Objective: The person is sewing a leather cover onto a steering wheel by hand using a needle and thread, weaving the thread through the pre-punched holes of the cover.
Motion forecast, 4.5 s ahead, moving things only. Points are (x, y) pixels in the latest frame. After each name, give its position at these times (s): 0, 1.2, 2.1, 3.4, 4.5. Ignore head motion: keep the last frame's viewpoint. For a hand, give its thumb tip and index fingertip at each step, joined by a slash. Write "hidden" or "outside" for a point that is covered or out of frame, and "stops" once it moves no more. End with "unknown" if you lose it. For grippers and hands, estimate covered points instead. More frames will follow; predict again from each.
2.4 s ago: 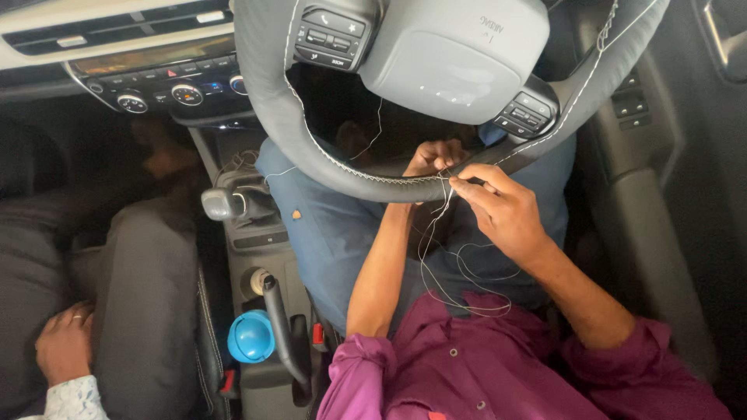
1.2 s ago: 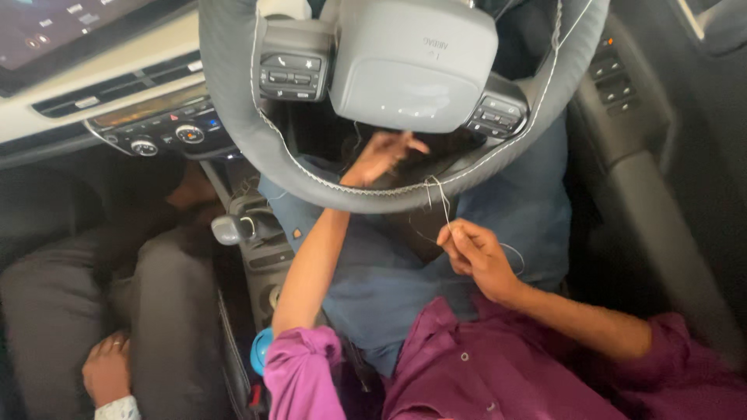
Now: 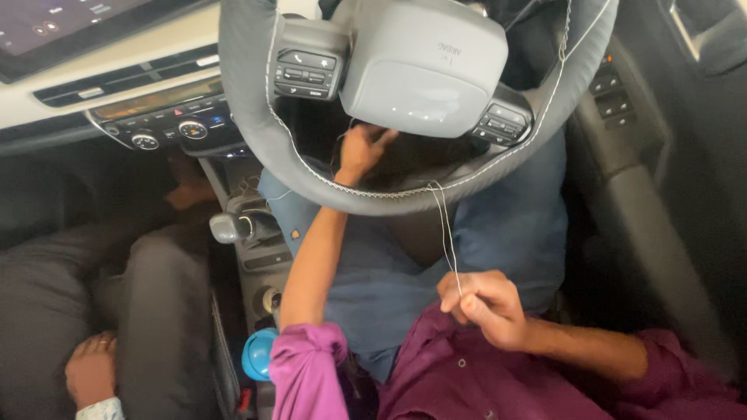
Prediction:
needle with white thread: (447, 231) (424, 167) (427, 169) (440, 190) (437, 184)
left hand: (394, 133)/(387, 128) (416, 134)/(396, 145) (372, 127)/(388, 121) (426, 165)/(440, 168) (436, 158)/(437, 165)
right hand: (466, 295)/(447, 306) (473, 218)/(431, 186) (418, 229)/(410, 208) (459, 207)/(458, 200) (451, 178)/(441, 168)

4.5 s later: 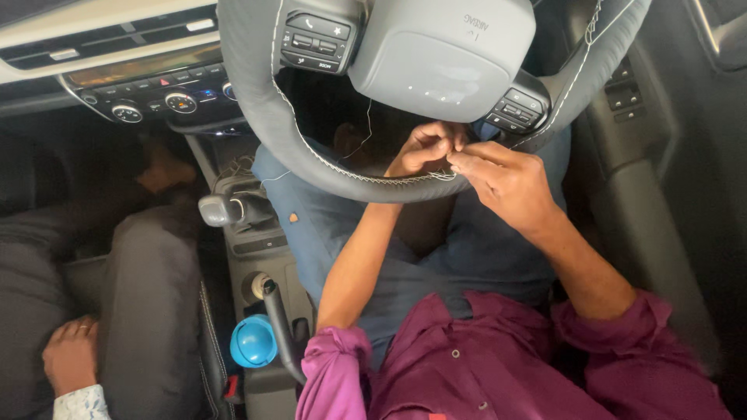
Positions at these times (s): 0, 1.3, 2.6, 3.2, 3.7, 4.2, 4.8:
needle with white thread: (445, 173) (441, 173) (441, 168) (432, 177) (426, 180) (424, 179) (429, 178)
left hand: (443, 144)/(443, 152) (425, 144)/(445, 150) (462, 160)/(459, 143) (453, 185)/(446, 139) (446, 195)/(444, 147) (398, 222)/(392, 184) (422, 165)/(432, 157)
right hand: (461, 166)/(452, 155) (447, 162)/(445, 156) (477, 175)/(473, 170) (446, 165)/(439, 157) (438, 168)/(434, 162) (446, 181)/(432, 173) (449, 190)/(436, 178)

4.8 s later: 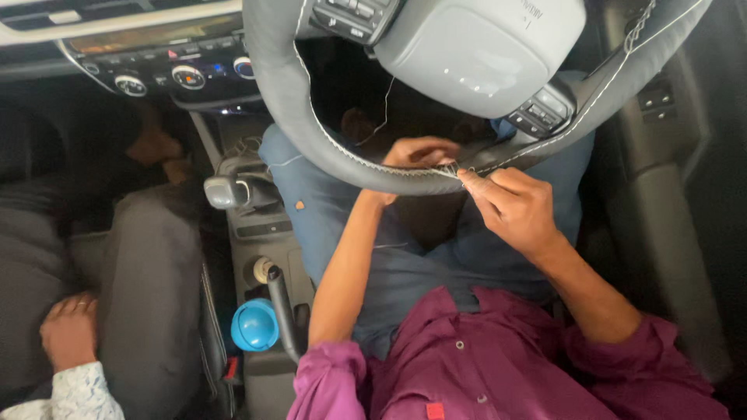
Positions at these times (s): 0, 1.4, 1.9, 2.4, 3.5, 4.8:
needle with white thread: (448, 171) (445, 161) (445, 152) (424, 148) (448, 170) (434, 147)
left hand: (439, 157)/(450, 150) (431, 102)/(427, 111) (438, 102)/(438, 106) (384, 74)/(379, 86) (445, 121)/(441, 127) (413, 122)/(429, 102)
right hand: (471, 186)/(459, 172) (468, 161)/(467, 142) (455, 99)/(454, 95) (428, 120)/(423, 117) (432, 118)/(432, 110) (457, 175)/(464, 147)

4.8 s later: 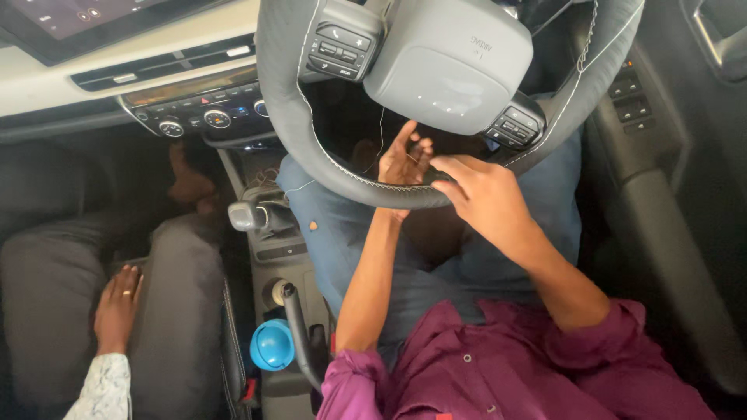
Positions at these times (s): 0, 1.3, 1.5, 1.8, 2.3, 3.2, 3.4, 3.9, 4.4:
needle with white thread: (420, 163) (447, 187) (449, 186) (445, 186) (444, 184) (443, 184) (444, 185) (440, 187) (447, 188)
left hand: (398, 142)/(413, 124) (431, 169)/(444, 168) (439, 171)/(450, 169) (454, 180)/(453, 176) (442, 156)/(442, 165) (429, 155)/(456, 154) (429, 157)/(451, 169) (425, 164)/(450, 171) (443, 173)/(444, 175)
right hand: (432, 184)/(435, 158) (465, 207)/(467, 199) (466, 205)/(467, 196) (452, 194)/(458, 188) (457, 182)/(453, 169) (457, 173)/(451, 163) (457, 173)/(450, 164) (454, 186)/(448, 179) (461, 197)/(448, 187)

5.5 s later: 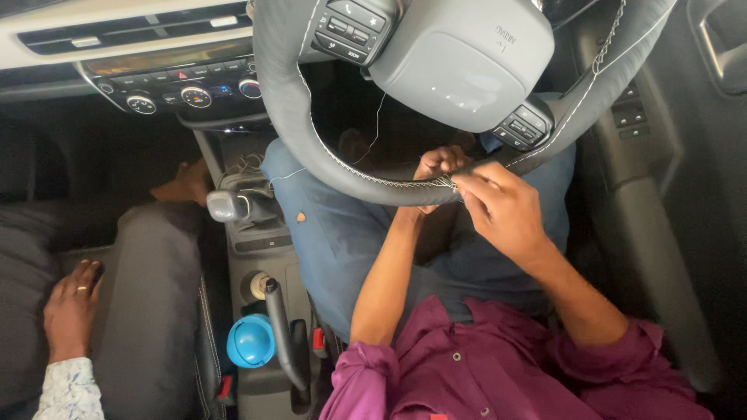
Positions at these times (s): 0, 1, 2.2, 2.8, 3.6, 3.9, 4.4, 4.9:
needle with white thread: (449, 183) (450, 173) (436, 170) (441, 167) (449, 175) (458, 183) (458, 180) (458, 162)
left hand: (456, 179)/(446, 170) (442, 132)/(433, 138) (409, 114)/(410, 118) (411, 119)/(419, 120) (405, 148)/(450, 129) (437, 150)/(458, 138) (459, 163)/(465, 163) (439, 127)/(442, 130)
right hand: (465, 192)/(458, 182) (430, 119)/(427, 117) (429, 127)/(429, 130) (455, 172)/(448, 148) (455, 195)/(459, 185) (477, 194)/(480, 189) (470, 189)/(475, 186) (473, 179)/(484, 161)

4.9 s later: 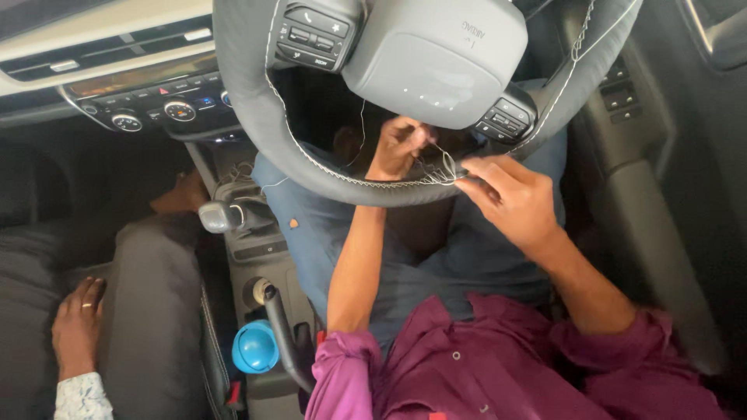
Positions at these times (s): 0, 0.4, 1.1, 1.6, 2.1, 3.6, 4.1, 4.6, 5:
needle with white thread: (445, 163) (445, 177) (442, 180) (436, 180) (439, 178) (435, 177) (438, 176) (438, 181) (438, 184)
left hand: (425, 128)/(428, 131) (441, 157)/(444, 160) (435, 143)/(465, 148) (423, 146)/(456, 159) (395, 209)/(433, 178) (432, 177)/(446, 164) (430, 171)/(444, 161) (433, 165)/(446, 159) (439, 161)/(445, 164)
right hand: (458, 180)/(467, 161) (462, 167)/(452, 157) (458, 166)/(454, 157) (451, 167)/(445, 160) (462, 174)/(458, 166) (450, 160)/(438, 155) (448, 164)/(446, 161) (455, 190)/(445, 177) (455, 188)/(444, 178)

